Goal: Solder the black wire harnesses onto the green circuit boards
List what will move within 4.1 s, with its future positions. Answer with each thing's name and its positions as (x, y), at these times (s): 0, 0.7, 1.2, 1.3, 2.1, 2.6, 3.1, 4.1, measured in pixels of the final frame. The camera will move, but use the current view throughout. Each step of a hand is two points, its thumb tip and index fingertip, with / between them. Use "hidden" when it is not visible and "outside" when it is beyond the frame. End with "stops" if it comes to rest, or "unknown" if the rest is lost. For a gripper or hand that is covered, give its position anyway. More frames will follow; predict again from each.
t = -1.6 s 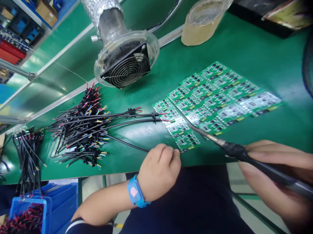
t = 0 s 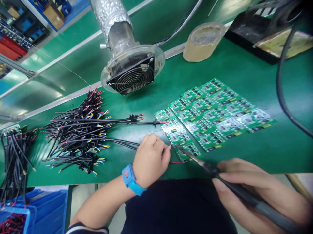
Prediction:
soldering iron: (225, 180) (225, 181) (222, 181) (222, 182) (233, 170) (232, 162) (208, 161) (207, 160)
black wire harness with red lead: (126, 142) (127, 141) (128, 142) (128, 143) (124, 142) (118, 142) stops
black wire harness with red lead: (130, 122) (130, 122) (130, 122) (130, 122) (130, 122) (123, 129) (121, 133) (122, 134)
left hand: (170, 146)/(167, 151) (172, 150)/(169, 153) (172, 150)/(170, 155) (172, 149)/(170, 155) (172, 144)/(166, 145) (161, 127)/(158, 129) (158, 134)/(158, 139) (158, 133)/(158, 138)
right hand: (216, 177)/(221, 177) (217, 177)/(221, 180) (211, 178)/(216, 180) (212, 178)/(216, 181) (220, 168)/(231, 167) (219, 160)/(232, 162) (196, 157)/(202, 158) (198, 156)/(204, 157)

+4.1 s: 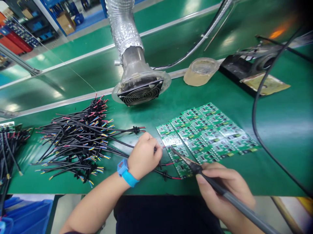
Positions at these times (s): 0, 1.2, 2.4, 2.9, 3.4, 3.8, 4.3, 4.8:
soldering iron: (208, 178) (207, 178) (202, 162) (198, 162) (197, 161) (193, 162) stops
black wire harness with red lead: (125, 144) (125, 143) (121, 151) stops
black wire harness with red lead: (118, 131) (118, 131) (121, 136) (123, 137) stops
left hand: (160, 146)/(160, 152) (162, 150)/(160, 153) (157, 136)/(156, 139) (157, 136)/(157, 139) (157, 136)/(157, 138) (158, 136)/(158, 139) (156, 136)/(156, 140) (156, 136)/(155, 141)
right hand: (199, 173)/(205, 175) (198, 174)/(205, 175) (188, 155)/(193, 154) (184, 154)/(188, 153) (185, 154)/(189, 152) (180, 156)/(185, 153) (179, 156)/(182, 153) (181, 157)/(187, 157)

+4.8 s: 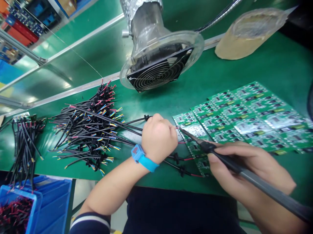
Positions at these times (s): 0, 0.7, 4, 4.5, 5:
soldering iron: (226, 160) (231, 161) hidden outside outside
bunch of black wire harnesses: hidden hidden (115, 115) (124, 129) (134, 121)
large green circuit board panel: (252, 120) (252, 120) hidden (270, 124) (285, 122)
left hand: (172, 126)/(170, 132) (173, 127)/(170, 132) (97, 136)/(102, 114) (95, 155)/(108, 135) (109, 148)/(109, 141)

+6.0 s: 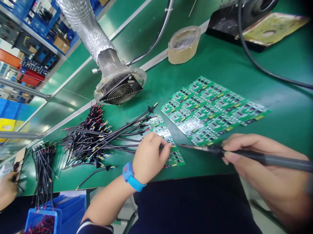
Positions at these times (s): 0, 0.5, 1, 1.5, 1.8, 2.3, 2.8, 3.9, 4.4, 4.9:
soldering iron: (237, 153) (231, 152) (239, 151) (228, 148) (226, 149) (233, 143) (231, 144) hidden hidden (250, 137)
black harness with yellow and blue leads: (125, 147) (127, 145) (128, 144) (128, 144) (129, 145) (129, 145) (128, 145) (127, 145) (137, 144) (137, 144)
black harness with yellow and blue leads: (131, 124) (131, 124) (131, 124) (131, 124) (131, 124) (131, 124) (131, 124) (131, 124) (122, 130) (119, 133)
left hand: (170, 144)/(168, 148) (170, 143)/(168, 145) (170, 143)/(168, 145) (170, 143)/(168, 145) (170, 142)/(169, 146) (169, 142)/(169, 146) (169, 146)/(169, 145) (167, 141)/(169, 146) (152, 108)/(151, 108) (167, 119)/(165, 120)
right hand: (223, 150)/(227, 150) (216, 148)/(218, 148) (222, 147)/(228, 147) (213, 145)/(217, 146) (214, 146)/(217, 146) (220, 140)/(225, 140) (215, 140)/(219, 141) unknown

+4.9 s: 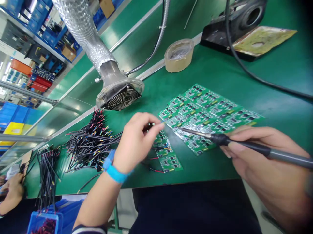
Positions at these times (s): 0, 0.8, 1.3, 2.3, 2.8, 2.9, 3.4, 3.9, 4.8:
soldering iron: (240, 144) (244, 179) (240, 179) (235, 175) (233, 175) (232, 175) (234, 167) (229, 167) hidden
black harness with yellow and blue leads: (120, 138) (134, 155) stops
left hand: (163, 125)/(161, 126) (174, 166)/(175, 169) (174, 165)/(177, 171) (173, 164)/(175, 170) (172, 163)/(174, 168) (172, 163)/(174, 168) (172, 162)/(175, 164) (173, 160)/(176, 161) (173, 162)/(174, 160)
right hand: (224, 144)/(232, 141) (236, 177)/(240, 180) (227, 179)/(231, 181) (225, 174)/(227, 175) (224, 174)/(224, 174) (224, 175)/(224, 175) (225, 167)/(227, 168) (218, 167)/(219, 168) unknown

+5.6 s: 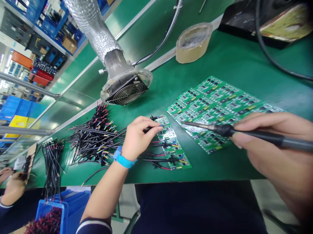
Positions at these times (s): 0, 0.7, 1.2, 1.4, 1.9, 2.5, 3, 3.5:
soldering iron: (245, 135) (225, 140) (223, 141) (230, 138) (223, 140) (223, 140) (220, 140) (227, 130)
black harness with yellow and blue leads: (121, 138) (130, 141) stops
left hand: (161, 129)/(161, 127) (169, 132)/(168, 137) stops
right hand: (230, 130)/(234, 130) (212, 135)/(213, 136) (211, 138)/(213, 137) (218, 134)/(219, 133) (210, 137)/(211, 136) (210, 135)/(211, 135) (207, 135)/(208, 134) (213, 125)/(215, 126)

